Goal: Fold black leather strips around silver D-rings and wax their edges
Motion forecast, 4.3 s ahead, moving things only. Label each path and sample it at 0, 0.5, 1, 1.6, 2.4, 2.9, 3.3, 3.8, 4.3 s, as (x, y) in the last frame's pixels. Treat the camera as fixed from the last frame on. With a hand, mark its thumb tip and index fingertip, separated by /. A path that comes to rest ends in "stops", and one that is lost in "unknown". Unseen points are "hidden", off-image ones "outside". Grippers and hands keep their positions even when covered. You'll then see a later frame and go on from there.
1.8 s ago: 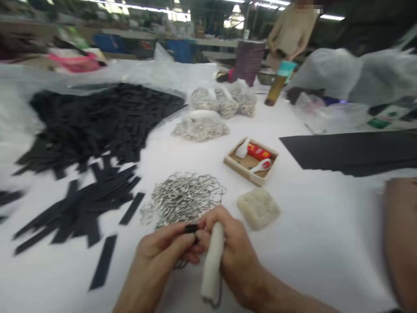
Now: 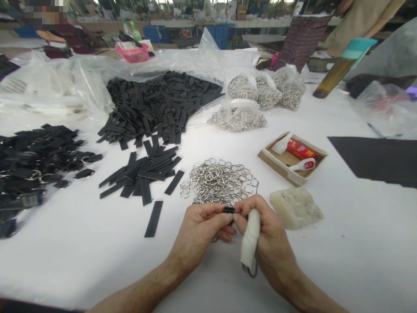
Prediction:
awl with white wrapped handle: (250, 235) (250, 235) (264, 236) outside (391, 233) (375, 228) (416, 237) (363, 238) (352, 238)
folded black leather strip with D-ring: (229, 210) (229, 210) (228, 214) (236, 215) (269, 220) (267, 229) (267, 227) (269, 228) (272, 231)
left hand: (236, 215)/(234, 218) (234, 214)/(235, 220) (232, 213)/(235, 222) (236, 215)/(238, 224) (269, 218)/(271, 229) (271, 229)/(273, 242) (271, 227)/(274, 238) (273, 230)/(278, 240) (275, 233)/(281, 243)
right hand: (236, 212)/(246, 221) (235, 212)/(245, 220) (241, 215)/(252, 218) (373, 187)/(351, 202) (334, 204)/(339, 227) (324, 203)/(331, 224) (350, 208)/(355, 230) (311, 220)/(315, 235) (303, 221)/(308, 237)

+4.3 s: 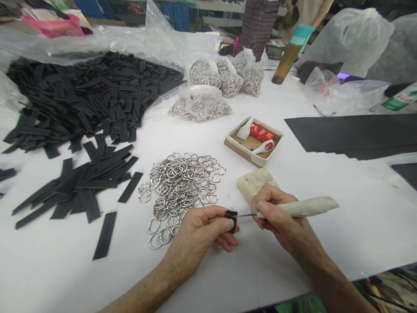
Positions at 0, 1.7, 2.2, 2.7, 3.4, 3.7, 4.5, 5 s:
awl with white wrapped handle: (295, 210) hidden hidden (285, 294) (175, 244) (184, 243) (226, 238) (202, 242)
folded black leather strip with D-ring: (231, 220) (235, 241) outside outside stops
black leather strip: (131, 187) (131, 187) (131, 187) (134, 183) (124, 179) (156, 196) (173, 197) (168, 201)
left hand: (235, 221)/(241, 229) (230, 263)/(234, 270) outside (124, 200)/(131, 197) (127, 188)/(120, 197) (156, 202)/(160, 199) (171, 203)/(174, 203) (164, 205)/(166, 206)

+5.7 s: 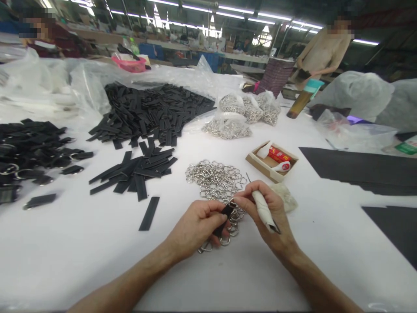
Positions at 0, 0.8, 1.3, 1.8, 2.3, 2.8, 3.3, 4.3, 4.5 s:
awl with white wrapped handle: (263, 209) (243, 234) (241, 233) (249, 220) (249, 218) stops
black leather strip: (223, 218) (213, 206) (216, 203) (221, 204) stops
silver D-ring: (231, 203) (214, 201) (218, 205) (224, 209) hidden hidden hidden hidden hidden
left hand: (228, 217)/(233, 223) (218, 205)/(220, 196) (220, 205)/(220, 202) (227, 204)/(233, 208) (228, 209)/(234, 213) (227, 210)/(232, 216) (228, 213)/(236, 211) (228, 211)/(229, 215) (228, 212)/(230, 217)
right hand: (237, 198)/(245, 198) (233, 216)/(228, 222) (229, 218)/(226, 224) (230, 205)/(237, 206) (229, 206)/(237, 206) (230, 204)/(235, 203) (228, 207)/(235, 204) stops

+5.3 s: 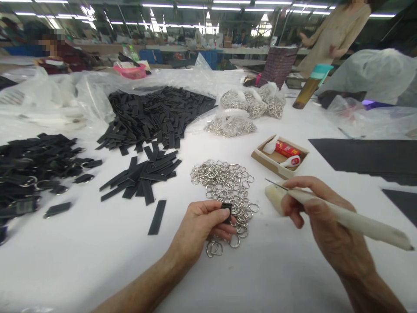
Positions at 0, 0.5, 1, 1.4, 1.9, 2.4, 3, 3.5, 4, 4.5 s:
awl with white wrapped handle: (345, 217) (357, 177) (348, 183) (332, 183) (338, 190) (325, 191) (320, 192) (372, 191) (342, 238) (321, 244)
black leather strip: (227, 212) (238, 206) (266, 206) (264, 210) (266, 212) (269, 213) (269, 216) (267, 219) (260, 213) (236, 223)
silver D-ring: hidden hidden hidden hidden hidden hidden hidden hidden (265, 207) (245, 236)
left hand: (232, 210)/(236, 218) (247, 203)/(246, 212) (276, 204)/(275, 213) (274, 211)/(274, 220) (274, 213)/(277, 220) (276, 217)/(280, 222) (277, 217)/(279, 227) (276, 219)/(276, 231) (268, 212)/(269, 223) (243, 218)/(244, 233)
right hand: (301, 196)/(287, 189) (316, 169)/(320, 189) (314, 175)/(325, 195) (303, 178)/(315, 196) (308, 183)/(312, 200) (295, 187)/(302, 203) (289, 190)/(299, 207) (325, 180)/(330, 197) (296, 203)/(300, 207) (282, 214)/(283, 215)

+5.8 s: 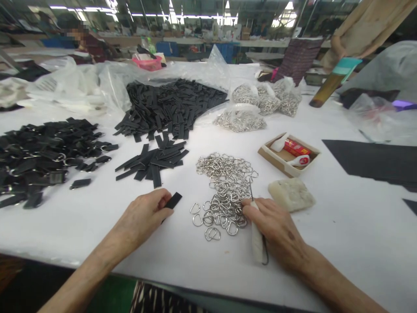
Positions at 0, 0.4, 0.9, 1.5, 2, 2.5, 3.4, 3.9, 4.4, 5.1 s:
awl with white wrapped handle: (257, 235) (264, 230) (257, 230) (285, 211) (273, 227) (275, 230) (272, 231) (276, 221) (275, 220) (279, 222)
black leather strip: (171, 204) (198, 203) (232, 191) (238, 210) (249, 219) (240, 206) (240, 202) (247, 203) (246, 203) (249, 206)
silver D-ring: hidden hidden hidden (256, 200) (252, 217) (242, 200) (244, 207) hidden hidden hidden
left hand: (171, 207)/(172, 207) (200, 204)/(200, 213) (236, 189)/(235, 190) (243, 209)/(249, 215) (240, 219)/(250, 233) (244, 205)/(244, 192) (247, 202)/(249, 208) (253, 210)/(257, 216) stops
right hand: (253, 213)/(246, 221) (256, 212)/(254, 223) (255, 211)/(249, 218) (263, 196)/(269, 196) (257, 209)/(256, 212) (265, 212)/(261, 221) (253, 212)/(258, 212) (255, 206)/(263, 207) (255, 205)/(262, 203) (255, 207)/(266, 204)

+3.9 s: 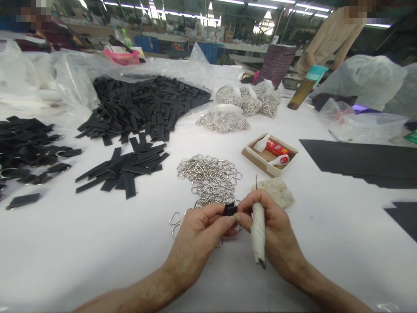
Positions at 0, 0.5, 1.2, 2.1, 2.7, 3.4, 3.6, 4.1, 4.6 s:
awl with white wrapped handle: (259, 229) (258, 227) (262, 228) (256, 231) (335, 219) (329, 191) (321, 190) (335, 191) (314, 209)
black leather strip: (230, 210) (229, 210) (233, 213) (229, 213) (227, 217) (227, 216) (228, 216) (228, 217) (233, 221)
left hand: (236, 218)/(240, 224) (233, 215)/(239, 223) (234, 217)/(243, 223) (234, 215)/(240, 222) (233, 214)/(237, 227) (234, 214)/(236, 226) (235, 215)/(236, 227) (235, 215)/(239, 228) (240, 222)/(245, 232)
right hand: (238, 213)/(246, 214) (238, 213)/(245, 209) (238, 214)/(249, 210) (236, 214)/(246, 215) (305, 201)/(280, 189) (296, 179)/(304, 199) (289, 181)/(297, 198) (298, 180)/(305, 199) (274, 200)/(278, 217)

